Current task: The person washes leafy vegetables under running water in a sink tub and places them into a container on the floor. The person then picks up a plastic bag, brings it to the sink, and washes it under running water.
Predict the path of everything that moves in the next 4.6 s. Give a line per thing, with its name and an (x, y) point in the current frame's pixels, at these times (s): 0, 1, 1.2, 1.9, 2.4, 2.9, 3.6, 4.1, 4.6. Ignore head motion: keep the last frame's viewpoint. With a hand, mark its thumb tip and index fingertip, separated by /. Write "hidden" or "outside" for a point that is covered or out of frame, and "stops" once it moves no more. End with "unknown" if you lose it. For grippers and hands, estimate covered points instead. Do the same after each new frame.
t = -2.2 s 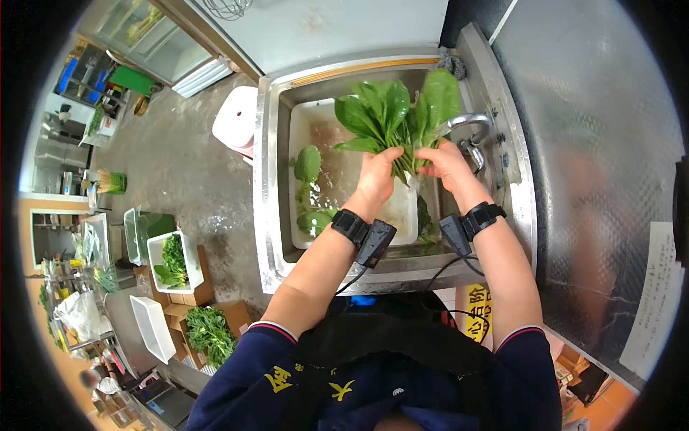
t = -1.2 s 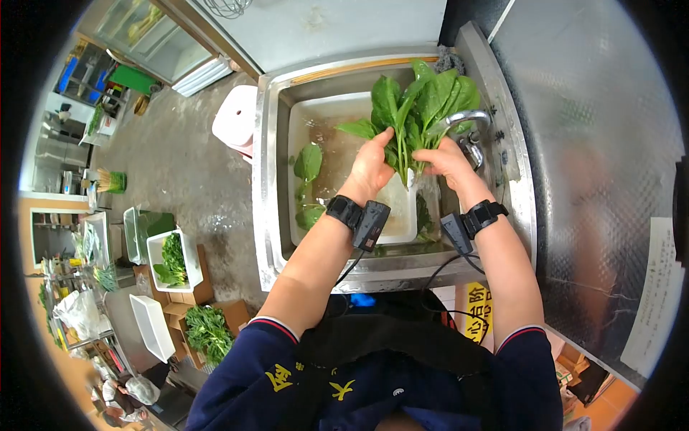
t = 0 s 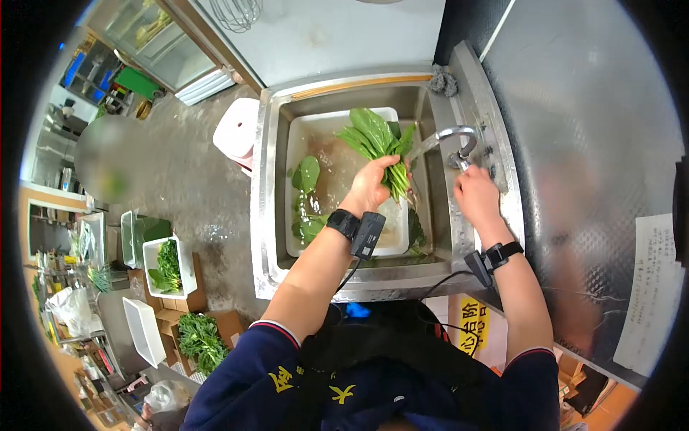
small spinach bunch: (382, 149) (322, 204) (327, 197) (402, 209) (375, 131) (207, 202) (159, 280) (167, 281) (173, 283)
left hand: (397, 153)/(402, 153) (274, 283)/(291, 248) (277, 323)/(288, 326) (311, 422)/(317, 420) (275, 405)/(279, 403) (300, 414)/(304, 415) (215, 393)/(218, 393) unknown
right hand: (459, 186)/(459, 176) (327, 269)/(320, 250) (320, 282)/(327, 272) (396, 213)/(393, 201) (390, 151)/(378, 138) (193, 251)/(189, 237) (152, 299)/(150, 291) unknown

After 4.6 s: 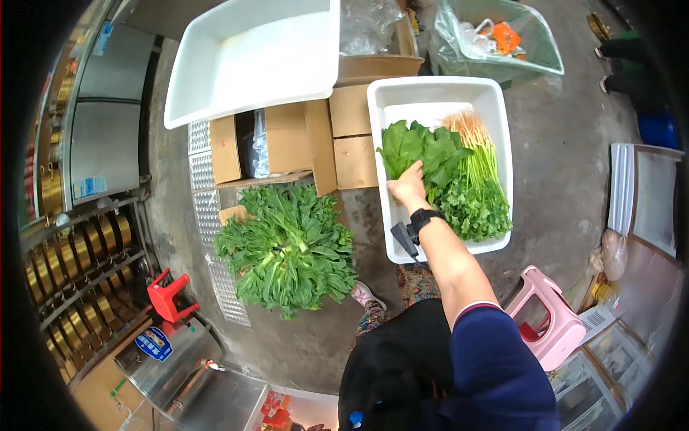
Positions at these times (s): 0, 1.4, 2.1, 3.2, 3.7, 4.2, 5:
small spinach bunch: (404, 153) (406, 147) (418, 163) stops
left hand: outside/(318, 427) (292, 418)/(294, 411) (242, 349)/(242, 346) outside outside outside outside
right hand: (389, 182)/(423, 160) (411, 176)/(425, 153) (471, 428)/(471, 425) outside outside outside outside

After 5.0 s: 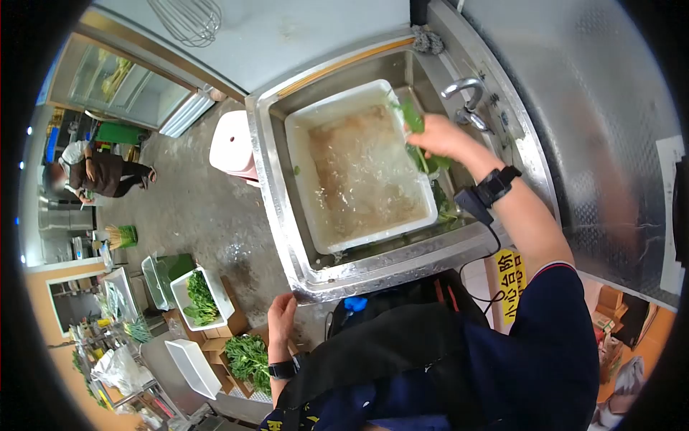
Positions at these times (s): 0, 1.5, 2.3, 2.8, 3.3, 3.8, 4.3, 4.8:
left hand: (294, 298)/(293, 294) (302, 335)/(299, 330) (310, 373)/(309, 370) (332, 400)/(335, 399) (357, 407)/(361, 405) (231, 370)/(234, 369) (183, 313)/(187, 314) (153, 287)/(158, 289)
right hand: (404, 139)/(410, 132) (391, 163)/(392, 164) (372, 220)/(366, 213) (302, 249)/(304, 235) (213, 252)/(212, 244) (175, 257)/(177, 250) (130, 236)/(129, 234) (143, 173)/(145, 169)

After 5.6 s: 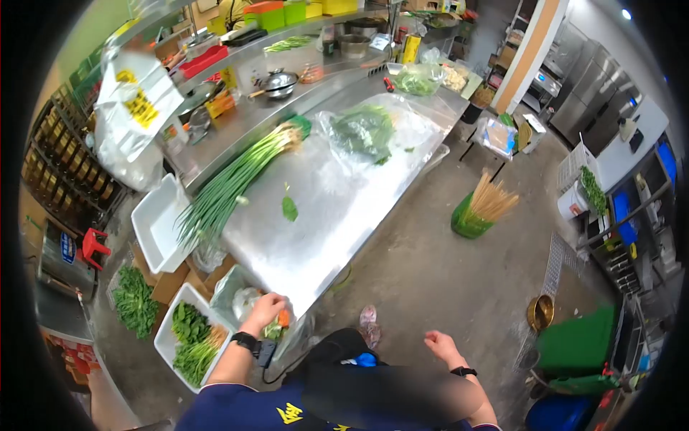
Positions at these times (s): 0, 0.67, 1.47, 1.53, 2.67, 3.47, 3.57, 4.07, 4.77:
clear plastic bag: (364, 134) (374, 129) (351, 69) (351, 90) stops
large spinach bunch: (362, 133) (362, 133) (362, 133) (362, 133) (363, 121) (357, 141) (358, 138) (368, 133) (341, 147)
left hand: (283, 300)/(282, 299) (387, 144)/(388, 139) (356, 61)/(349, 55) (369, 84)/(365, 82) (378, 107)/(380, 110) (384, 116)/(378, 119) (386, 114)/(379, 117) (394, 112)/(388, 116) (373, 121)/(370, 125)
right hand: (426, 336)/(428, 331) (475, 209)/(474, 208) (389, 93)/(379, 85) (391, 104)/(379, 94) (394, 108)/(383, 99) (384, 108)/(379, 106) (386, 102)/(383, 104) (399, 116)/(394, 117) (388, 116)/(381, 113)

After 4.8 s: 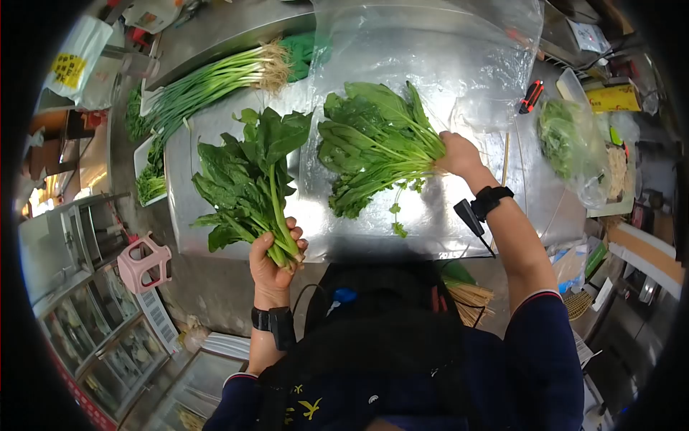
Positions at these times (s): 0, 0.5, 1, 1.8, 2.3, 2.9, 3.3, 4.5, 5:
large spinach bunch: (253, 183) (249, 191) (245, 193) (227, 208) (241, 200) (308, 183) (304, 173) (187, 237) (164, 361)
cilantro bunch with roots: (377, 185) (377, 185) (377, 185) (377, 185) (377, 185) (377, 185) (377, 185) (362, 153) (350, 162)
left hand: (266, 231)/(288, 212) (270, 234)/(290, 218) (263, 231)/(285, 216) (252, 239)/(271, 224) (281, 223)/(302, 210) (337, 220)/(351, 211) (336, 210)/(346, 199) (226, 267)/(257, 251) (216, 354)/(208, 338)
right hand: (440, 157)/(443, 138) (445, 135)/(447, 120) (427, 157)/(430, 133) (408, 164)/(415, 148) (444, 142)/(432, 140) (344, 219)/(347, 200) (348, 229)/(361, 202) (388, 194)/(391, 189) (216, 361)/(200, 331)

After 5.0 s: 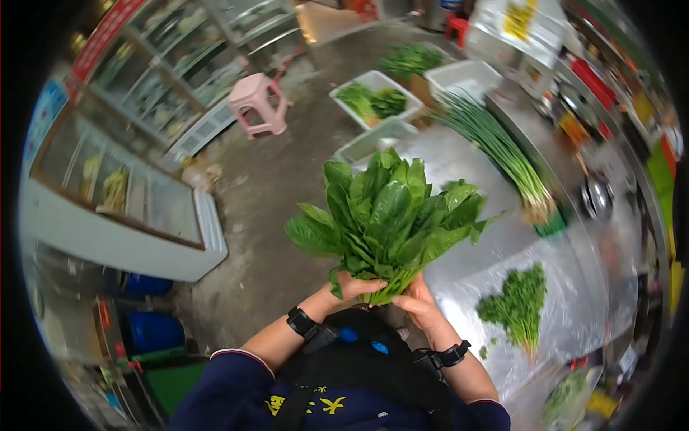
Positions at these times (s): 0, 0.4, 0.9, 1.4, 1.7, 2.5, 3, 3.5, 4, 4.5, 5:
large spinach bunch: (385, 226) (244, 191) (233, 114) (242, 49) (246, 37) (276, 3) outside outside outside (264, 0) (255, 12)
left hand: (382, 281)/(386, 263) (241, 219)/(246, 205) (208, 128)/(218, 125) (242, 60)/(243, 59) (244, 44)/(245, 43) (276, 8)/(277, 9) outside outside outside outside/(269, 1) (258, 10)/(258, 11)
right hand: (397, 290)/(400, 254) (251, 225)/(252, 209) (238, 136)/(244, 131) (238, 54)/(242, 58) (246, 45)/(247, 49) (275, 6)/(277, 9) outside outside outside (262, 6)/(258, 6) (262, 7)/(259, 9)

